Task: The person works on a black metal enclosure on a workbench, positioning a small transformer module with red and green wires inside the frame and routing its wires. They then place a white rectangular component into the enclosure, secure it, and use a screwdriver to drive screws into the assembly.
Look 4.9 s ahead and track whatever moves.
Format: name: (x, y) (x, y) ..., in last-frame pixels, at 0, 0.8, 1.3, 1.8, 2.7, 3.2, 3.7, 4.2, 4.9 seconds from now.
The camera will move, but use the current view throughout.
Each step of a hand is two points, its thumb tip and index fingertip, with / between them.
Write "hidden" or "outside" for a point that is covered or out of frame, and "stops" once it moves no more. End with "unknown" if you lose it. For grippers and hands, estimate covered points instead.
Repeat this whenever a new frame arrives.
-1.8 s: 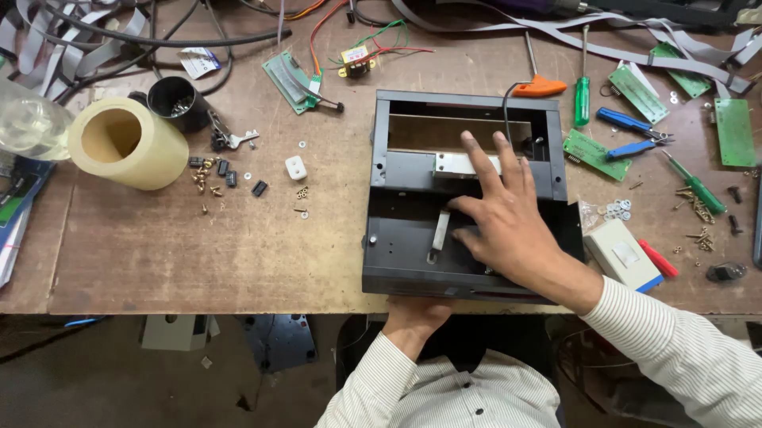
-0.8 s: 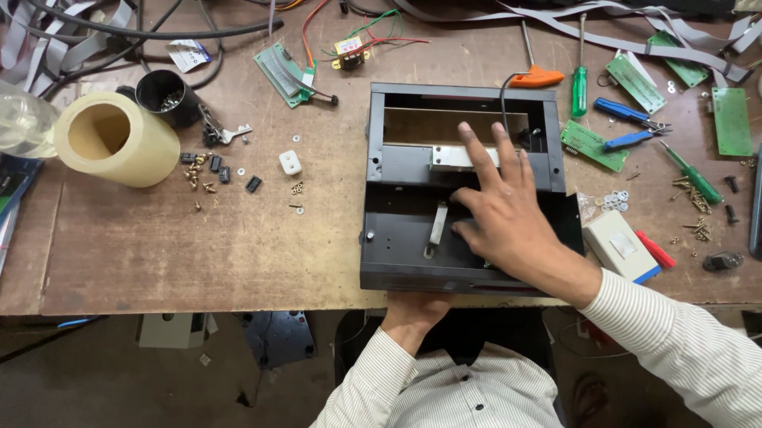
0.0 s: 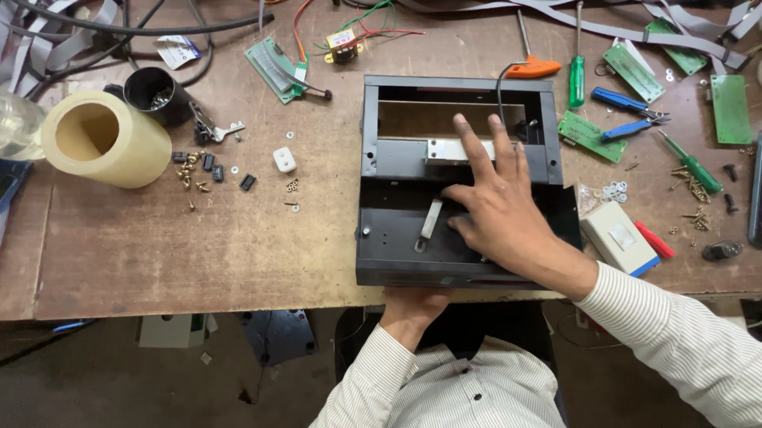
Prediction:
black metal enclosure: (462, 184) (461, 186) (459, 186) (455, 187) (474, 188) (476, 194) stops
small transformer with red and green wires: (342, 45) (342, 45) (342, 45) (342, 45) (342, 45) (363, 48) (415, 5) (492, 220) (444, 212)
left hand: (401, 247)/(430, 228) (399, 247)/(429, 230) (397, 246)/(427, 229) (394, 247)/(423, 230) (450, 235)/(439, 224) (362, 56)/(361, 27) (420, 27)/outside (505, 229)/(496, 210) (454, 228)/(438, 194)
right hand: (452, 229)/(449, 203) (459, 227)/(459, 212) (460, 222)/(462, 210) (468, 226)/(481, 204) (497, 296)/(498, 266) (490, 302)/(497, 272) (579, 233)/(586, 208) (510, 240)/(514, 199) (691, 193)/(754, 159)

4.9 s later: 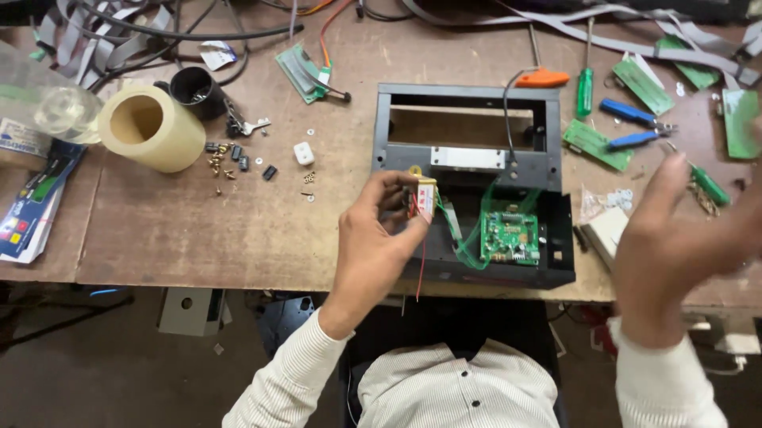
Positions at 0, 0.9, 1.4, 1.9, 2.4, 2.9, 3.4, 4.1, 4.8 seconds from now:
black metal enclosure: (469, 188) (469, 188) (469, 188) (469, 188) (469, 188) (470, 189) (464, 206) (463, 189) (466, 186)
small transformer with red and green wires: (424, 199) (405, 227) (389, 214) (388, 219) (394, 230) (394, 230) (394, 230) (457, 268) (571, 210)
left hand: (427, 211)/(416, 180) (362, 218)/(358, 217) (362, 212)/(338, 185) (359, 221)/(360, 203) (291, 183)/(289, 167) (291, 174)/(287, 169) (360, 238)/(366, 237) (413, 296)/(422, 291) (422, 290)/(427, 284)
right hand: (644, 185)/(695, 152) (420, 246)/(413, 206) (404, 236)/(399, 197) (402, 237)/(397, 199) (414, 254)/(411, 207) (401, 303)/(400, 268) (412, 337)/(442, 306) (481, 287)/(471, 255) (538, 275)/(528, 243)

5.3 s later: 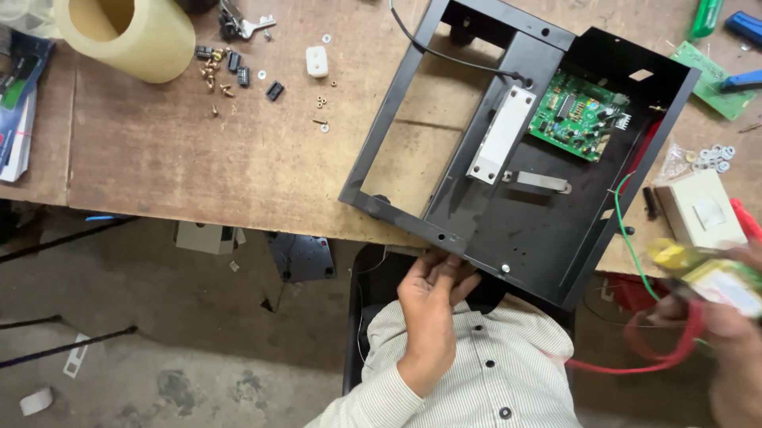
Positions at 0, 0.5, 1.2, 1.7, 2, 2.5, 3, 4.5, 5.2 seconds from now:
black metal enclosure: (519, 147) (517, 149) (526, 151) (526, 150) (525, 149) (523, 151) (522, 145) (538, 138) (522, 147)
left hand: (454, 257)/(461, 248) (458, 261)/(468, 253) (460, 264)/(470, 254) (459, 263)/(469, 253) (458, 261)/(467, 251) (457, 259)/(467, 251) (474, 257)/(480, 244) (461, 231)/(468, 225) (463, 232)/(472, 221)

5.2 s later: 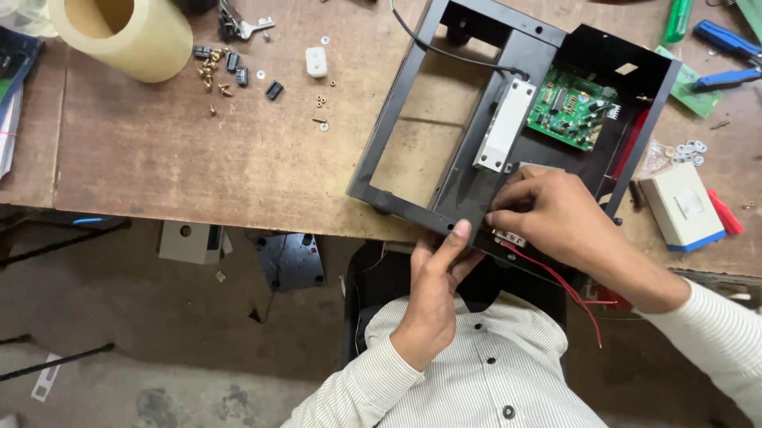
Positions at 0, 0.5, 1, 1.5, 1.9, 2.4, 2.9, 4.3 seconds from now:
black metal enclosure: (517, 137) (518, 132) (500, 147) (500, 141) (516, 129) (516, 128) (514, 131) (508, 136)
left hand: (460, 224)/(467, 216) (464, 224)/(469, 219) (460, 231)/(465, 232) (459, 223)/(463, 219) (464, 217)/(466, 210) (464, 218)/(464, 207) (464, 222)/(463, 207) (460, 223)/(462, 216)
right hand: (495, 221)/(494, 211) (500, 210)/(503, 195) outside (757, 210)/(758, 199) (614, 209)/(615, 190) (488, 217)/(497, 205) (488, 223)/(501, 208) (490, 230)/(491, 212)

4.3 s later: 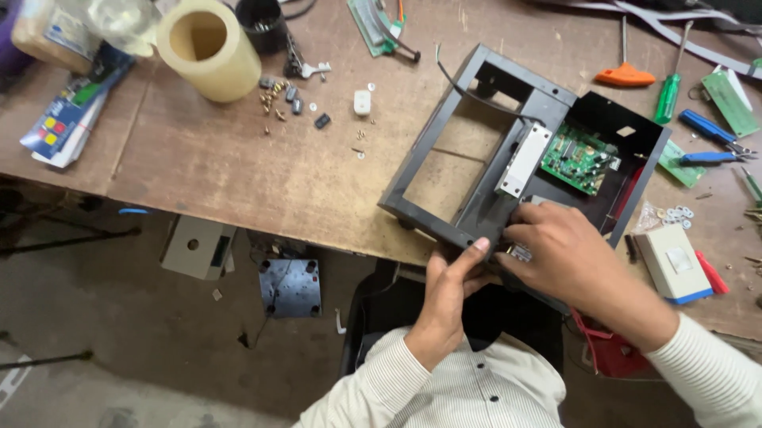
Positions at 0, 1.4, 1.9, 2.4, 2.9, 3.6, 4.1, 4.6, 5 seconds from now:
right hand: (507, 254)/(508, 239) (518, 273)/(500, 236) stops

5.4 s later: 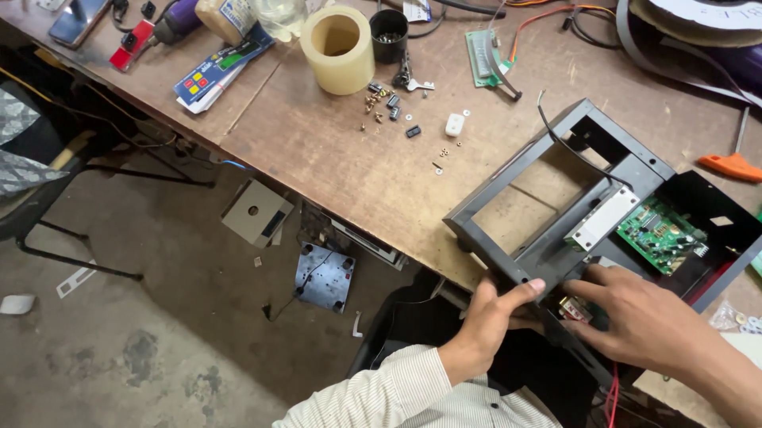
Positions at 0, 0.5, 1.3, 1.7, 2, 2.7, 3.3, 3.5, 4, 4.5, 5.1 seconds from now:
black metal enclosure: (607, 238) (607, 239) (612, 228) (607, 228) (595, 236) (594, 246) (591, 245) (587, 243) (599, 247) (582, 250) (601, 270)
small transformer with red and green wires: (575, 309) (576, 313) (619, 290) stops
left hand: (535, 283)/(527, 275) (530, 285)/(521, 279) (436, 166)/(433, 158) (518, 352)/(522, 350) (511, 337)/(517, 331) (511, 314)/(524, 317) (520, 307)/(538, 327) (514, 307)/(531, 327) (516, 309)/(534, 333) (479, 322)/(491, 322) (472, 322)/(486, 327)
right hand: (571, 326)/(569, 288) (570, 330)/(571, 287) (629, 359)/(641, 338) (592, 371)/(605, 363) (589, 377)/(599, 374) (569, 375)/(576, 373) (574, 378)/(584, 377) (573, 380)/(583, 379) (565, 376)/(575, 377) (531, 377)/(545, 359) (552, 374)/(577, 354)

